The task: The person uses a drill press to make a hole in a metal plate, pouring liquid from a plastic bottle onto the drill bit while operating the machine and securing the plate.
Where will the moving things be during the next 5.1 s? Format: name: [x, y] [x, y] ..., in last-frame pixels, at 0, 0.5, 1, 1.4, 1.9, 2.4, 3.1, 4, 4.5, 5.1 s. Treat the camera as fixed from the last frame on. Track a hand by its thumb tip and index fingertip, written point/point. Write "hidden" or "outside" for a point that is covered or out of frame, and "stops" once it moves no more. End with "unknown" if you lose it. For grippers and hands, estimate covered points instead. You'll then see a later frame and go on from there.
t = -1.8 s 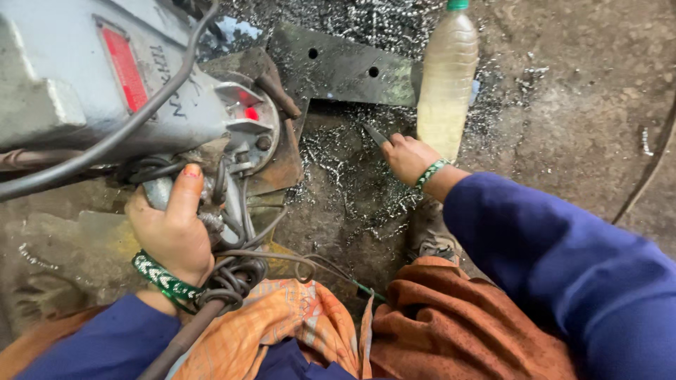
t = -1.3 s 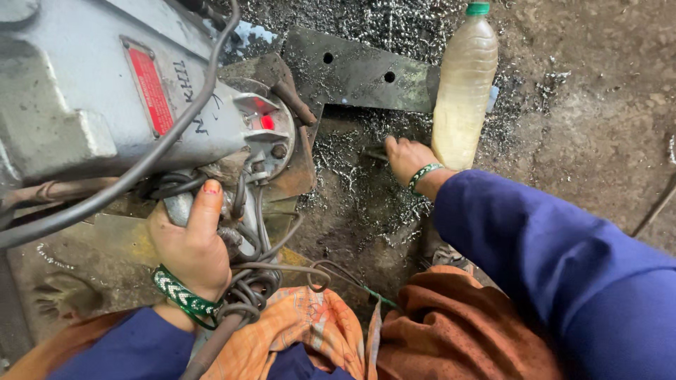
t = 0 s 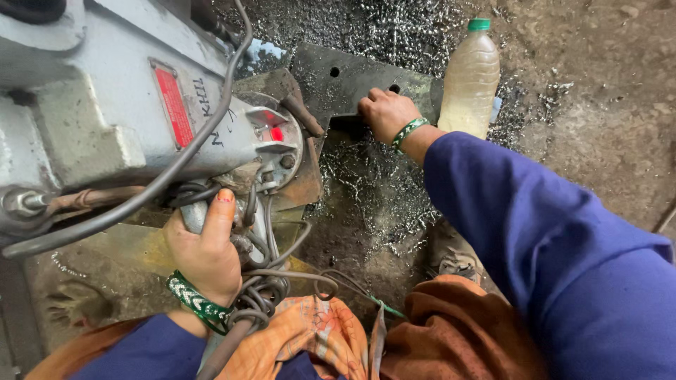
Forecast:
flat tapered metal wedge (drill drift): [357, 118] [357, 85] [353, 73] [352, 126] [353, 137] [375, 141] stops
left hand: [225, 196]/[228, 193] [229, 195]/[234, 195] [228, 196]/[233, 195] [227, 196]/[230, 194] [223, 193]/[230, 203] [224, 202]/[232, 201] [232, 205]/[230, 200] [227, 193]/[235, 192] [221, 189]/[221, 175] [228, 188]/[230, 180]
right hand: [370, 119]/[367, 110] [370, 91]/[366, 82] [368, 78]/[367, 69] [371, 133]/[368, 126] [366, 129]/[367, 126] [276, 132]/[280, 132] [284, 115]/[290, 120] [273, 121]/[273, 125] [268, 117]/[275, 128] [269, 112]/[271, 120]

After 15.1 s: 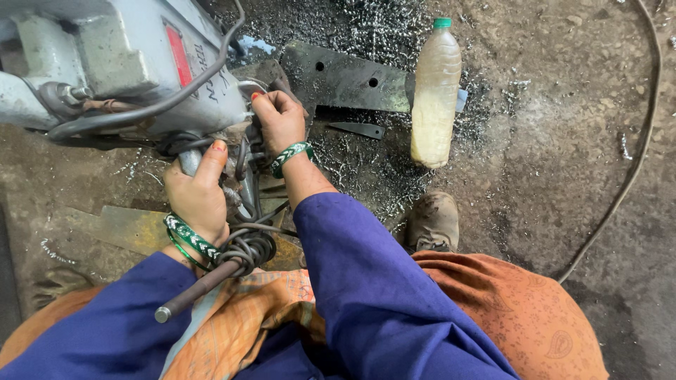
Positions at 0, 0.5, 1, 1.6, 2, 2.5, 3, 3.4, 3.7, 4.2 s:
left hand: [219, 146]/[221, 139] [219, 145]/[221, 139] [219, 148]/[223, 143] [222, 149]/[224, 147] stops

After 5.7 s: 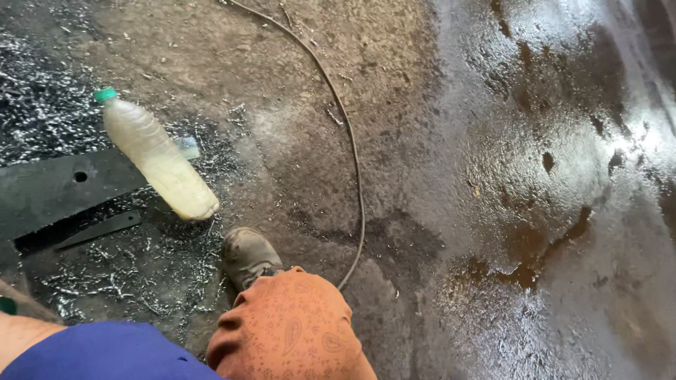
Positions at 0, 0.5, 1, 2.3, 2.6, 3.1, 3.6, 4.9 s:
left hand: [37, 228]/[37, 243] [21, 237]/[24, 255] [28, 239]/[32, 259] outside outside outside outside outside

